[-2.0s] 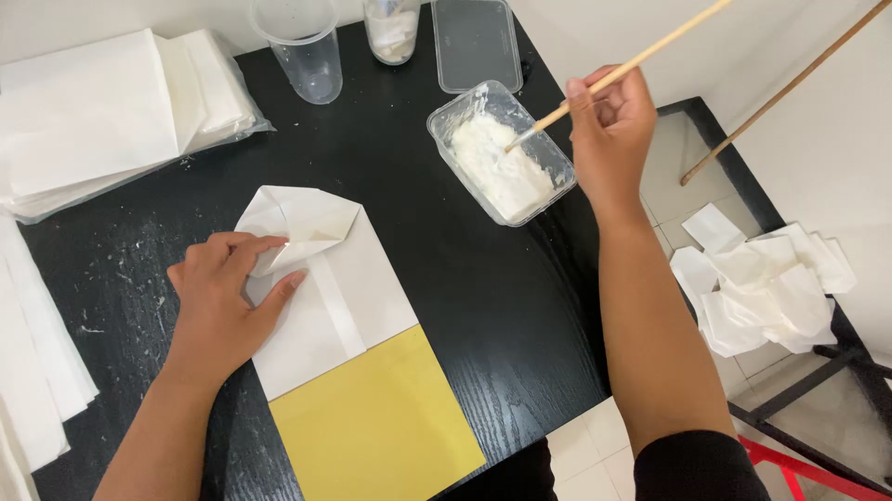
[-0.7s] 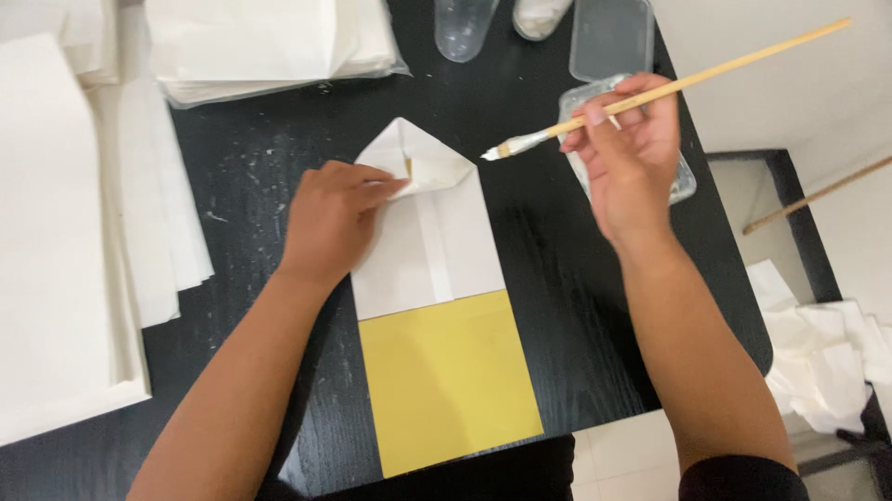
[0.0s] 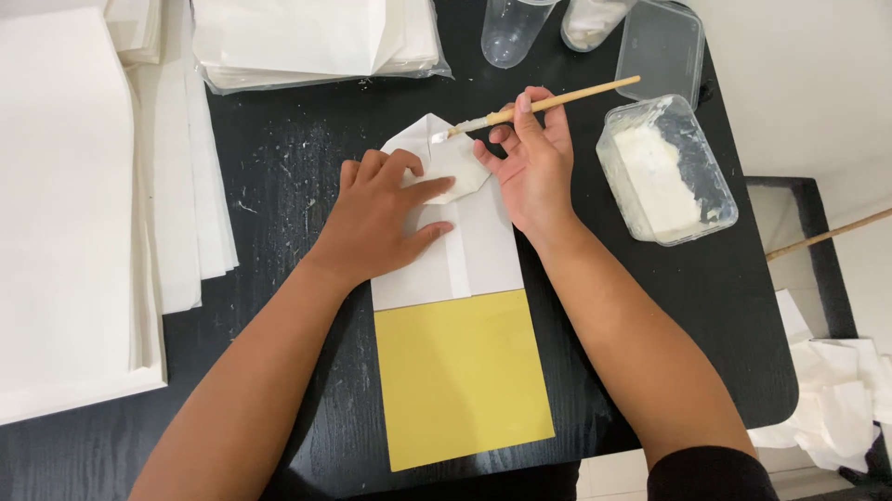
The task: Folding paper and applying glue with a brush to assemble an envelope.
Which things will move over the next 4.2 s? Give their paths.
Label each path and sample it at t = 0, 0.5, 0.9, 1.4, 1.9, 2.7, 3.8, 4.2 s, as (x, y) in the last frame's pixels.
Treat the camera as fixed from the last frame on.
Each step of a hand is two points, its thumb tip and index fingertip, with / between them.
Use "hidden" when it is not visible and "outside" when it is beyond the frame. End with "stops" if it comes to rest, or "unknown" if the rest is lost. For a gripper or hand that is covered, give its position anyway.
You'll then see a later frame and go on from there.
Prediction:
long wooden glue brush: (538, 106) (532, 109) (535, 109) (532, 113) (535, 109) (517, 104) (524, 98) (527, 97)
left hand: (448, 227)/(450, 186) (446, 213)/(431, 204) (457, 224)/(408, 158) (456, 228)/(409, 163) (444, 210)/(421, 182) (446, 222)/(388, 152) stops
right hand: (523, 100)/(526, 98) (511, 107)/(516, 105) (499, 117)/(512, 105) (500, 118)/(507, 100) (506, 110)/(514, 98) (455, 137)/(470, 110) (454, 138)/(470, 115) (451, 143)/(467, 115)

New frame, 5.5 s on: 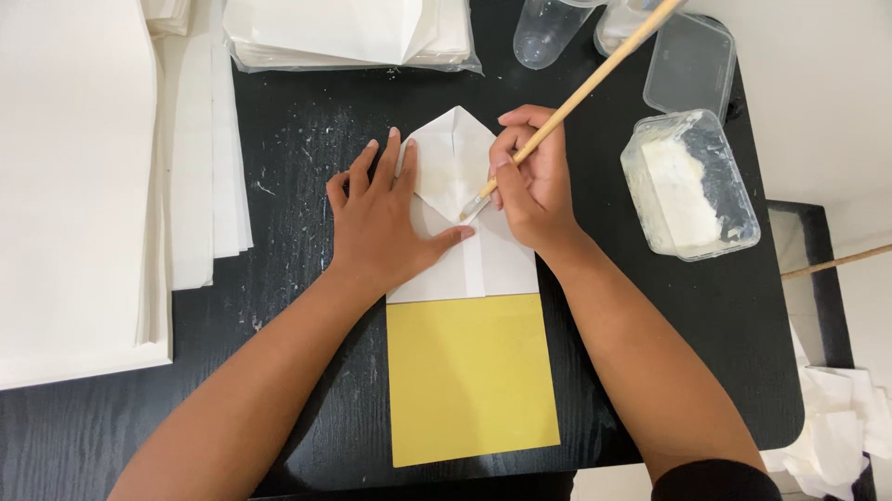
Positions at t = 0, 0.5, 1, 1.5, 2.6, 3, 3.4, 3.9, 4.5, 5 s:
long wooden glue brush: (566, 110) (561, 106) (580, 104) (588, 107) (566, 106) (581, 97) (581, 109) (592, 105) stops
left hand: (472, 232)/(412, 144) (471, 233)/(411, 145) (473, 237)/(412, 143) (460, 229)/(462, 208) (458, 230)/(458, 212) (458, 230)/(458, 212) (459, 231)/(461, 208) (458, 230)/(459, 210) (449, 231)/(456, 208) (458, 231)/(459, 210)
right hand: (498, 155)/(504, 127) (485, 152)/(494, 127) (509, 141)/(524, 110) (528, 134)/(548, 101) (513, 135)/(533, 109) (521, 127)/(544, 100) (518, 149)/(529, 104) (534, 141)/(543, 102) (534, 149)/(541, 99) (531, 141)/(542, 102)

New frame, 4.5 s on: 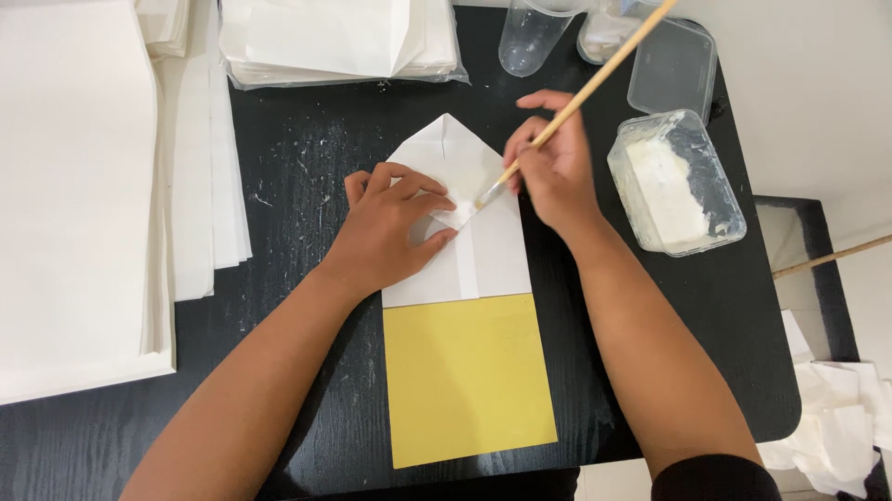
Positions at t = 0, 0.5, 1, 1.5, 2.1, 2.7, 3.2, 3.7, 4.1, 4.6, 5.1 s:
long wooden glue brush: (574, 103) (576, 104) (605, 97) (838, 62) (704, 172) (697, 176) (705, 176) (697, 177) stops
left hand: (442, 234)/(449, 212) (451, 234)/(451, 214) (452, 234)/(451, 213) (455, 233)/(456, 212) (457, 233)/(463, 211) (455, 228)/(465, 206) (450, 223)/(465, 191) (436, 219)/(449, 190) (440, 194)/(444, 162) (442, 179)/(449, 168) (435, 204)/(436, 186)
right hand: (521, 152)/(525, 105) (517, 145)/(526, 108) (554, 128)/(560, 89) (725, 67)/(686, 61) (726, 158)/(688, 151) (722, 154)/(671, 142) (714, 147)/(669, 127) (480, 233)/(462, 182) (472, 197)/(462, 162) (473, 195)/(465, 176) (478, 199)/(468, 191)

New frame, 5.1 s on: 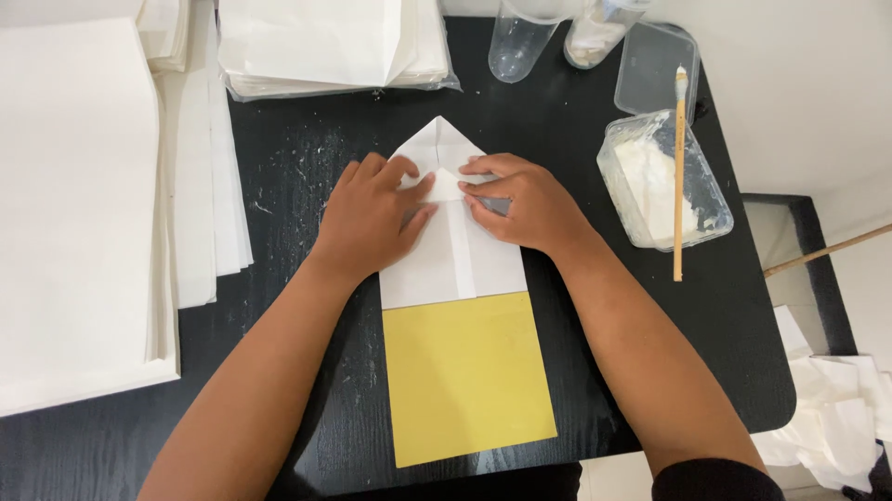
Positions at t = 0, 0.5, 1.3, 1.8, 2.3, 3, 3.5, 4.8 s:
left hand: (428, 209)/(429, 191) (408, 213)/(398, 217) (446, 233)/(451, 184) (450, 231)/(442, 191) (433, 223)/(431, 197) (413, 202)/(397, 217) (448, 231)/(450, 186) (422, 209)/(407, 195)
right hand: (470, 202)/(460, 195) (456, 209)/(440, 177) (467, 194)/(460, 194) (476, 198)/(454, 182) (478, 206)/(451, 191) (473, 200)/(452, 180) (468, 204)/(458, 183) (468, 197)/(466, 197)

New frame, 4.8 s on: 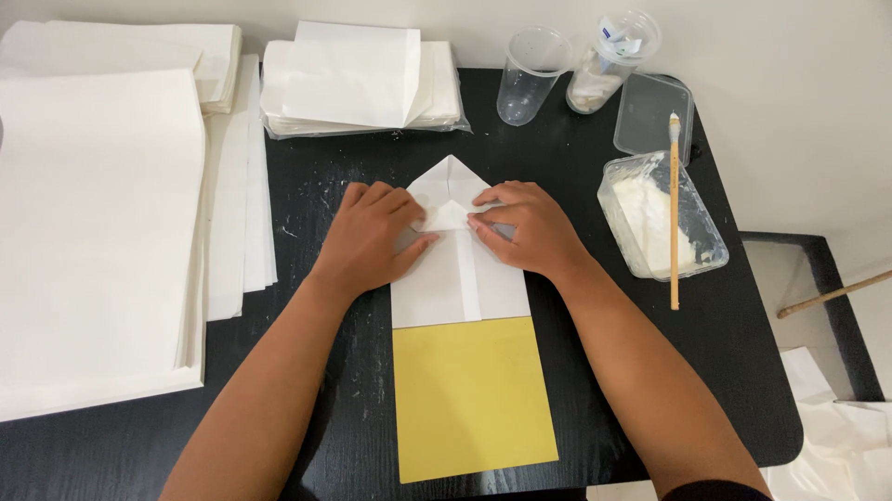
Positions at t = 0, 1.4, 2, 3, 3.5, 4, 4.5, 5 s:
left hand: (432, 236)/(419, 223) (436, 242)/(430, 225) (427, 232)/(411, 237) (425, 226)/(415, 213) (420, 228)/(439, 204) (429, 229)/(415, 230) (427, 223)/(428, 194) (430, 231)/(422, 224)
right hand: (475, 226)/(474, 226) (474, 229)/(463, 216) (473, 223)/(469, 221) (471, 226)/(464, 218) (477, 219)/(471, 215) (478, 220)/(483, 225) (471, 226)/(469, 218) (464, 230)/(460, 215)

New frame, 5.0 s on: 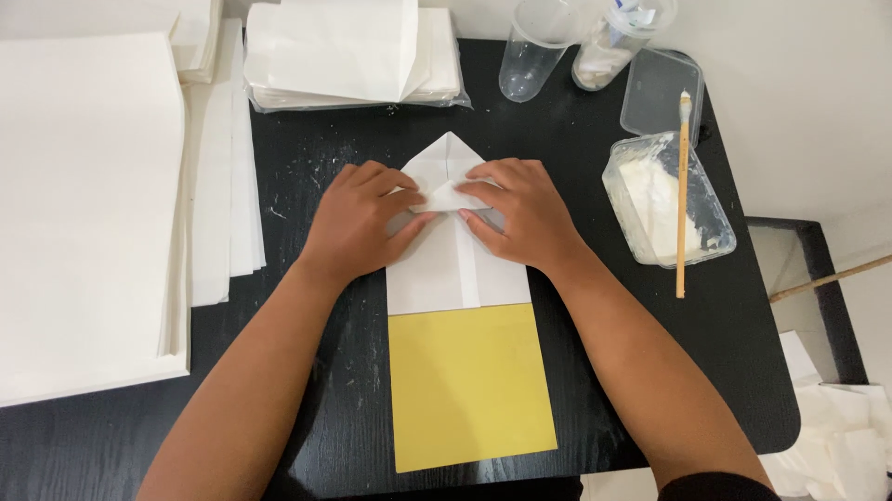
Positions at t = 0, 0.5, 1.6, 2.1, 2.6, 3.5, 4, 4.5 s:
long wooden glue brush: (683, 195) (683, 195) (683, 195) (683, 195) (683, 195) (683, 195) (683, 195) (756, 191)
left hand: (428, 214)/(419, 206) (445, 228)/(443, 193) (441, 229)/(433, 215) (432, 213)/(420, 206) (443, 223)/(436, 197) (435, 222)/(434, 202) stops
right hand: (464, 213)/(459, 197) (471, 210)/(461, 199) (470, 211)/(467, 204) (468, 207)/(456, 194) (473, 211)/(472, 214) (756, 144)/(763, 110) (665, 193)/(688, 166) (763, 205)/(752, 171)

